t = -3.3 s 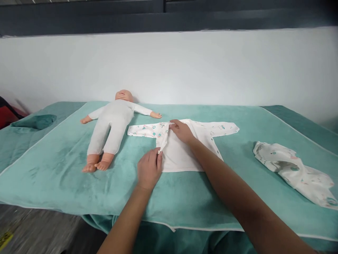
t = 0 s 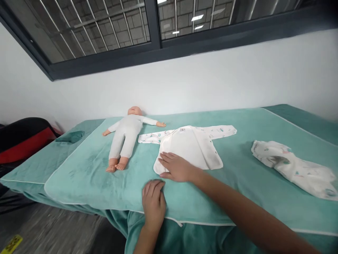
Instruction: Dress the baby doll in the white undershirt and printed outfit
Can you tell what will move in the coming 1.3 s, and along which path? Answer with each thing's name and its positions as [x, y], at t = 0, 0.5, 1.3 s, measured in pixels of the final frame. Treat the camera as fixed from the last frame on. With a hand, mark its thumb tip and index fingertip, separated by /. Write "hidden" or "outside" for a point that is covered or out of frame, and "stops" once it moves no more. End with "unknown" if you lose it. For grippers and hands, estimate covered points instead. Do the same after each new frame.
left hand: [158, 191]/[165, 185] [123, 166]/[125, 159] [131, 153]/[123, 153]
right hand: [160, 178]/[159, 160] [159, 164]/[156, 163] unknown

